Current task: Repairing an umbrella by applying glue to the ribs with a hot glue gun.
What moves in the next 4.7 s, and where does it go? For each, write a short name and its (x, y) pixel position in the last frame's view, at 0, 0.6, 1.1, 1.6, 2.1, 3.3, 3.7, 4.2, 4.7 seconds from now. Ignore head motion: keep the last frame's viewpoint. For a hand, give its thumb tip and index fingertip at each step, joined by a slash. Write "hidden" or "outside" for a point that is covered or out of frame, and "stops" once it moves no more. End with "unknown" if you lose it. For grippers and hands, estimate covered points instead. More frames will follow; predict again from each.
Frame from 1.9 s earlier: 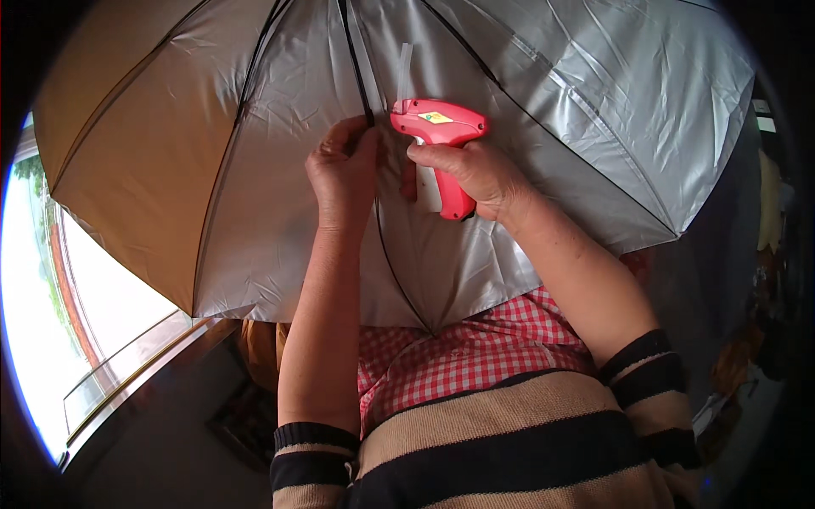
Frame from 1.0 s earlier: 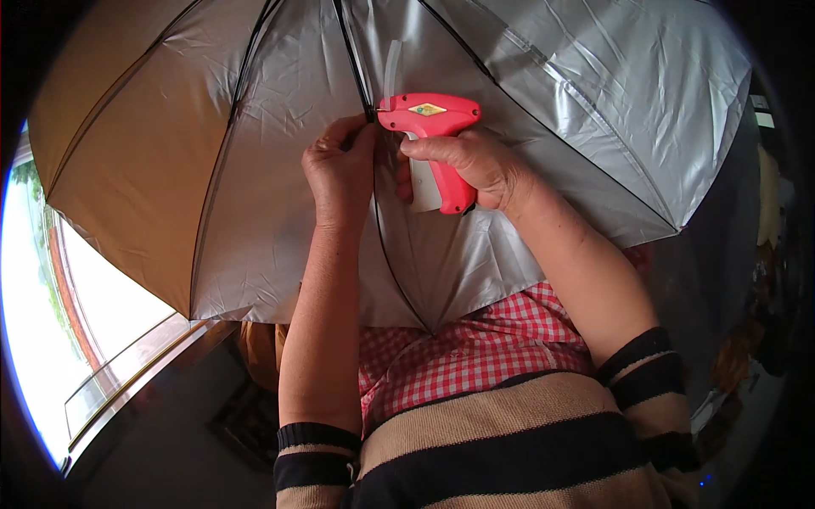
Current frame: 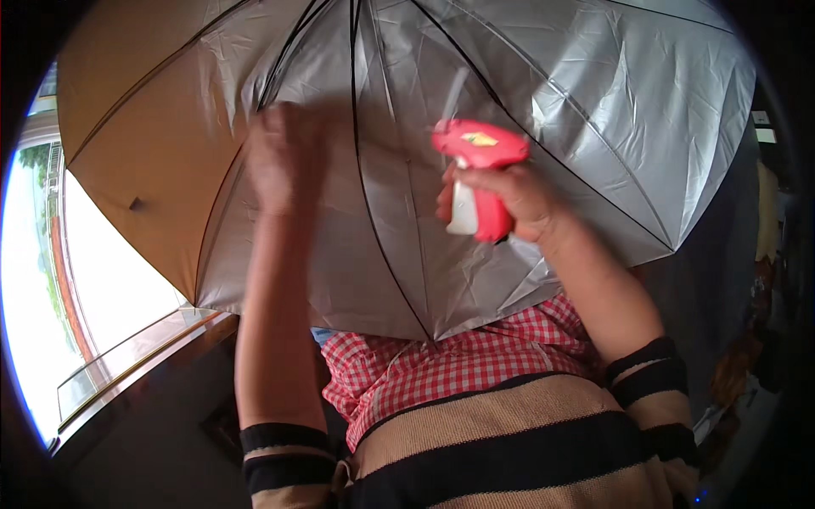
brown umbrella with silver lining: (382, 134) (383, 147) (389, 149) (387, 137) (381, 144) (391, 141) (381, 127) (389, 146) (395, 152)
red tagging gun with yellow label: (483, 157) (448, 155) (449, 157) (457, 135) (447, 157) (452, 145) (444, 144) (457, 166) (453, 158)
left hand: (309, 131)/(304, 125) (377, 150)/(379, 142) (393, 151)/(395, 142) (347, 142)/(349, 137) (365, 139)/(350, 138) (396, 140)/(399, 133) (367, 140)/(368, 134) (372, 145)/(361, 150) (395, 152)/(393, 143)
right hand: (460, 168)/(449, 170) (424, 167)/(419, 161) (424, 175)/(413, 172) (433, 149)/(425, 153) (424, 172)/(418, 162) (427, 158)/(417, 155) (422, 151)/(420, 156) (437, 179)/(431, 174) (429, 172)/(424, 159)

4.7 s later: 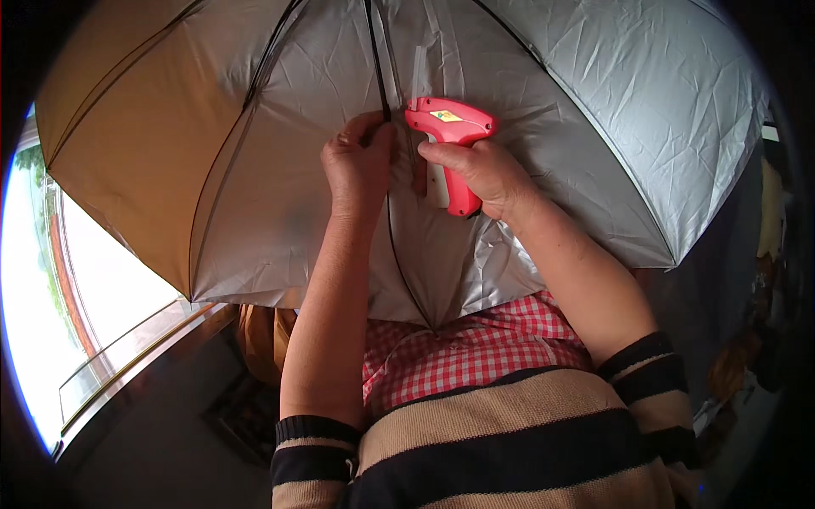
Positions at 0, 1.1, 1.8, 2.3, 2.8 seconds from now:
brown umbrella with silver lining: (388, 127) (392, 118) (368, 83) outside outside
red tagging gun with yellow label: (451, 132) (514, 94) (663, 280) hidden hidden
left hand: (388, 127)/(387, 118) (341, 115)/(339, 108) (427, 205)/(400, 170) (404, 181)/(399, 181) (439, 207)/(436, 201)
right hand: (424, 147)/(420, 134) (486, 110)/(474, 110) (649, 289)/(630, 256) (610, 353)/(621, 350) (685, 272)/(684, 267)

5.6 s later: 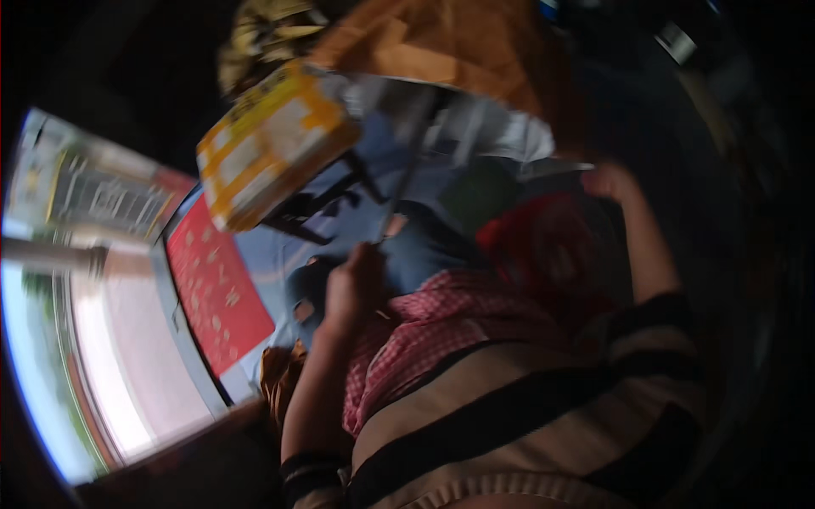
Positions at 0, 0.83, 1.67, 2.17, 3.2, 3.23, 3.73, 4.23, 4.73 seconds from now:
brown umbrella with silver lining: (439, 70) (467, 141) hidden hidden hidden hidden hidden hidden hidden
brown umbrella with silver lining: hidden hidden (300, 399) (321, 415) (254, 249) (257, 259) (344, 307) (272, 245) (424, 65)
left hand: (383, 261)/(378, 264) (276, 290)/(267, 277) (362, 368)/(339, 365) (324, 421)/(322, 420) (47, 309)/(50, 271) (57, 293)/(64, 253) (256, 332)/(250, 319) (106, 299)/(84, 272) (423, 193)/(440, 210)
right hand: (585, 154)/(577, 161) (478, 116)/(471, 105) (556, 143)/(559, 129) (415, 118)/(405, 101) (353, 203)/(337, 214) (358, 212)/(346, 223) (395, 241)/(411, 255) (373, 241)/(366, 230) (409, 113)/(400, 135)

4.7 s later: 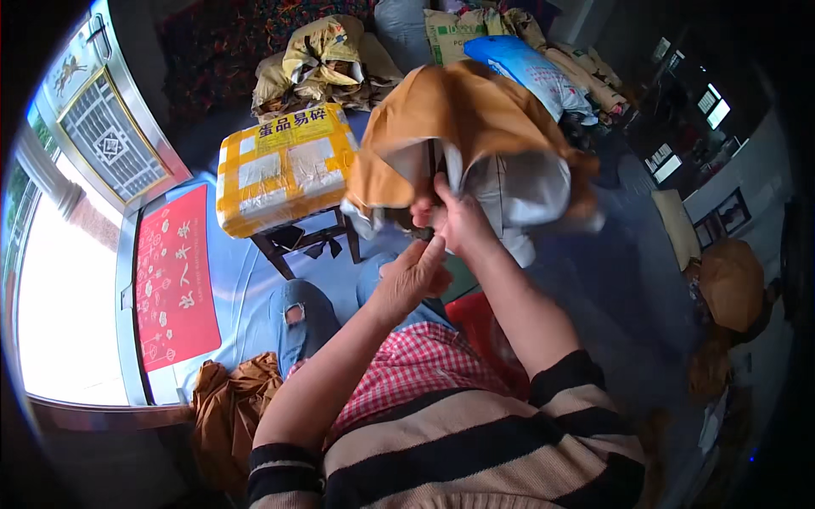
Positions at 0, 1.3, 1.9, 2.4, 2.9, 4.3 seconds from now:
brown umbrella with silver lining: (465, 140) (530, 68) (586, 54) (407, 35) (311, 235) (325, 173)
left hand: (433, 241)/(439, 262) (493, 275)/(490, 292) (500, 325)/(505, 343) (190, 149)/(153, 136) (145, 325)/(151, 326) (237, 389)/(244, 389)
right hand: (436, 176)/(422, 192) (530, 103)/(517, 113) (586, 51)/(575, 54) outside (334, 72)/(326, 104) (507, 190)/(505, 184)

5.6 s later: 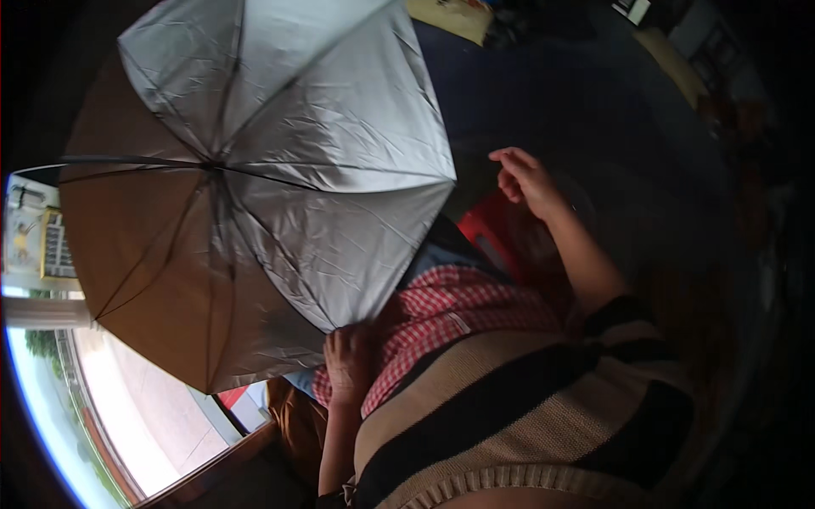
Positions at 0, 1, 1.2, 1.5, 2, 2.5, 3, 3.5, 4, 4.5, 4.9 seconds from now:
brown umbrella with silver lining: (242, 185) (251, 244) (255, 244) (265, 241) (253, 237) (258, 230) (256, 231) (255, 230) (253, 231) (251, 258) (253, 254)
red tagging gun with blue label: hidden (580, 240) (587, 220) (326, 210) (311, 208) (281, 211) (279, 211) (275, 211) (270, 206) (293, 203) (279, 234)
left hand: (369, 346)/(364, 332) (352, 347)/(338, 338) (283, 312)/(258, 299) (247, 270)/(229, 262) (250, 246)/(242, 240) (259, 243)/(259, 241) (260, 241)/(255, 231) (260, 241)/(254, 231) (261, 236)/(255, 227) (227, 254)/(223, 251) (252, 260)/(251, 259)
right hand: (505, 159)/(497, 165) (571, 253)/(571, 238) (576, 232)/(571, 226) (330, 230)/(328, 233) (297, 219)/(298, 214) (268, 217)/(268, 233) (268, 219)/(268, 234) (268, 218)/(265, 232) (257, 221)/(265, 232) (280, 217)/(284, 229) (265, 242)/(265, 249)

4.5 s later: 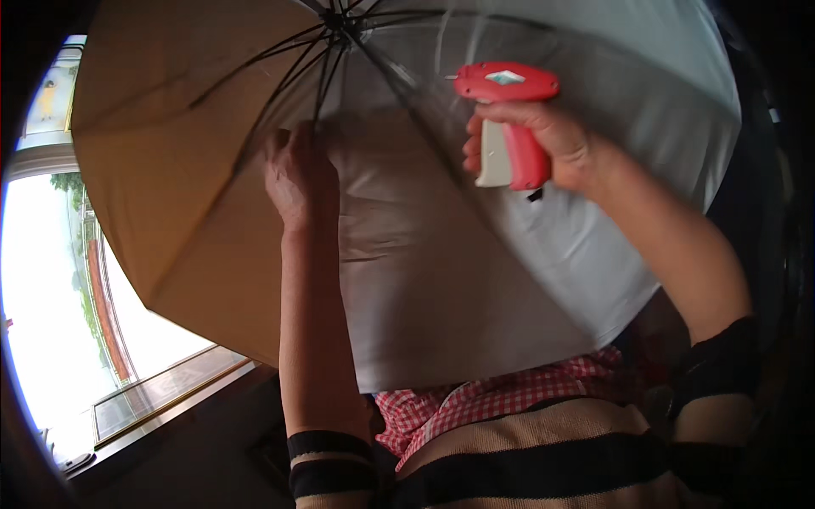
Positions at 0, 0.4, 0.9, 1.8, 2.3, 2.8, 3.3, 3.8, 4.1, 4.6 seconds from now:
brown umbrella with silver lining: (376, 153) (377, 146) (380, 143) (384, 136) (382, 140) (399, 175) (383, 149) (380, 156) (379, 151) (381, 149)
red tagging gun with blue label: (509, 99) (444, 132) (451, 140) (447, 132) (434, 123) (497, 183) (443, 134) (434, 139) (434, 136) (423, 131)
left hand: (333, 138)/(325, 129) (376, 154)/(372, 153) (385, 161)/(382, 143) (396, 155)/(386, 133) (387, 149)/(384, 130) (397, 154)/(372, 147) (382, 158)/(379, 149) stops
right hand: (479, 113)/(470, 131) (418, 139)/(409, 146) (427, 148)/(416, 148) (428, 138)/(411, 163) (410, 140)/(411, 158) (474, 187)/(457, 192) (417, 148)/(411, 143) (414, 150)/(405, 154) (416, 148)/(407, 170) (399, 150)/(401, 165)

